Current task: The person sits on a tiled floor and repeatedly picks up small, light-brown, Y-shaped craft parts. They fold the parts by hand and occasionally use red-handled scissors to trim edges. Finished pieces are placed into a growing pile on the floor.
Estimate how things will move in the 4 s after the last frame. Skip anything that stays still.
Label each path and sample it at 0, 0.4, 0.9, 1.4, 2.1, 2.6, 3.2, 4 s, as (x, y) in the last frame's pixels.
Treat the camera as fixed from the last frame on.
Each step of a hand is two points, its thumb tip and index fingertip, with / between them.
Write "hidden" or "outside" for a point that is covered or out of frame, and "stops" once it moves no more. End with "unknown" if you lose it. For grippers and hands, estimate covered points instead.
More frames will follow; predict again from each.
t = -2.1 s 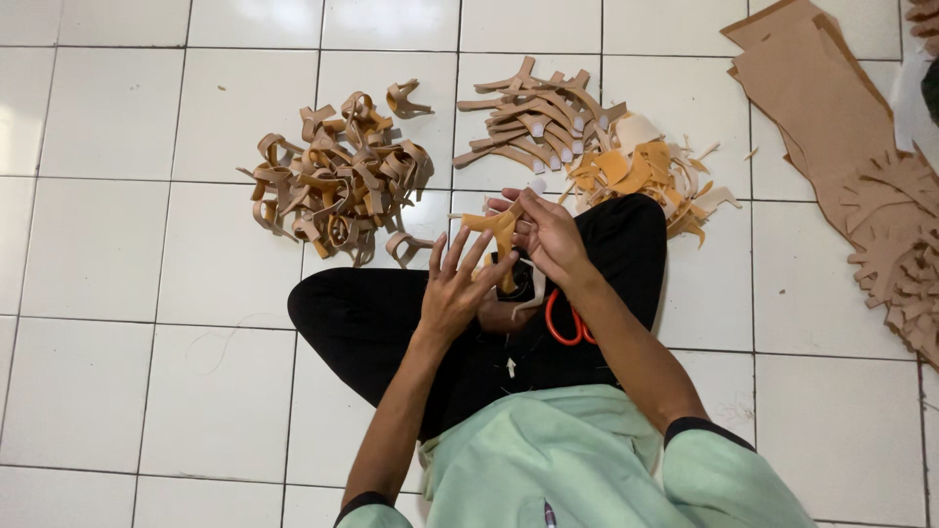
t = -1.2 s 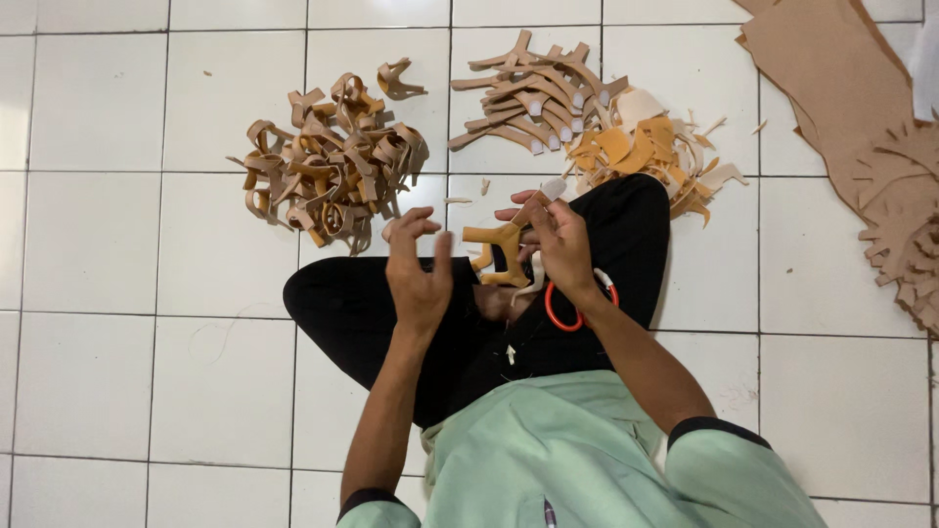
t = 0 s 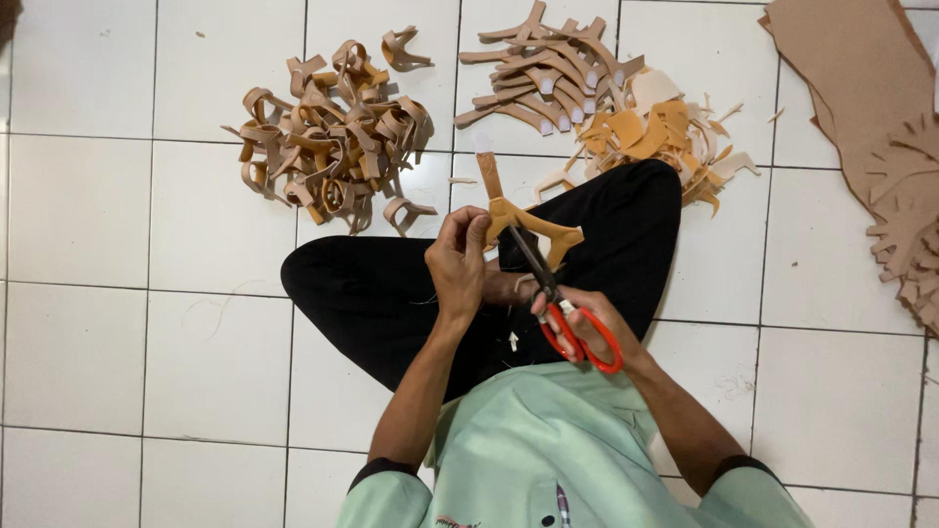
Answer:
red-handled scissors: (556, 301) (553, 299) (598, 261) (564, 254) (559, 251) (576, 237) (610, 270) (476, 184)
tan and orange branched craft part: (506, 216) (518, 222) (520, 225) (532, 234) (527, 243) (520, 257) (480, 222) (535, 276)
left hand: (484, 218)/(486, 213) (493, 226)/(493, 219) (500, 232)/(500, 226) (532, 237)/(506, 212) (519, 233)/(516, 220) (464, 241)/(467, 236) (458, 214)/(486, 198) (552, 302)/(565, 279)
right hand: (580, 315)/(537, 314) (584, 297)/(530, 318) (566, 268)/(574, 255) (539, 253)/(555, 233) (529, 251)/(545, 231) (544, 237)/(555, 230) (595, 288)/(616, 251) (558, 235)/(552, 222)

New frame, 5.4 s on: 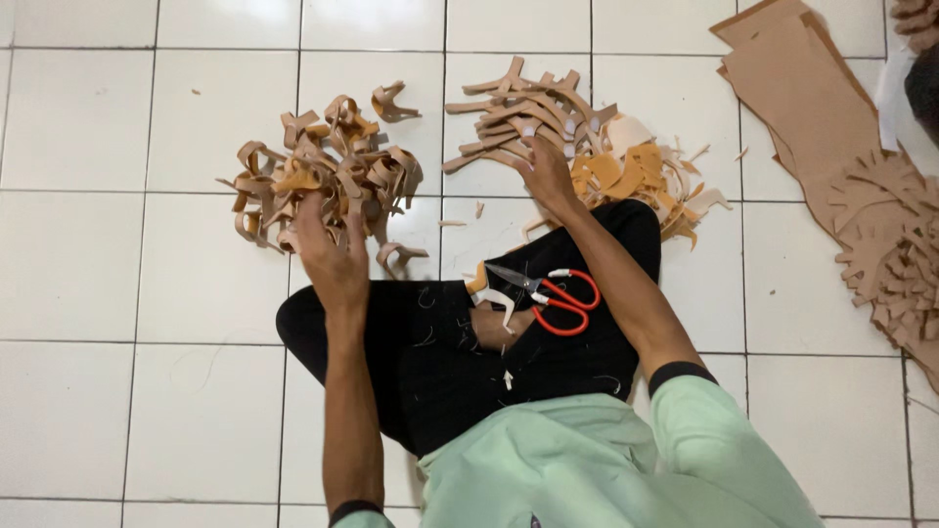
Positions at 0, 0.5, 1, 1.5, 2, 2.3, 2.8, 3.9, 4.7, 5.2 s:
tan and orange branched craft part: hidden (579, 86) (515, 198) (481, 251) (478, 254) (427, 224) hidden hidden hidden hidden
tan and orange branched craft part: hidden hidden hidden hidden hidden hidden (552, 100) (589, 107) (508, 270) (483, 276)
left hand: (353, 213)/(320, 191) (430, 268)/(428, 254) (515, 263)/(522, 242) (476, 267)/(483, 247) (476, 265)/(490, 254) (441, 244)/(437, 228) (422, 250)/(415, 237) (514, 306)/(513, 291) (504, 310)/(508, 297) (479, 282)/(495, 273)
right hand: (512, 158)/(521, 133) (567, 99)/(584, 73) (525, 200)/(509, 191) (527, 224)/(498, 227) (494, 252)/(490, 238) (499, 210)/(504, 203) (552, 124)/(559, 97) (572, 129)/(592, 120) (515, 229)/(510, 216) (500, 269)/(494, 255)

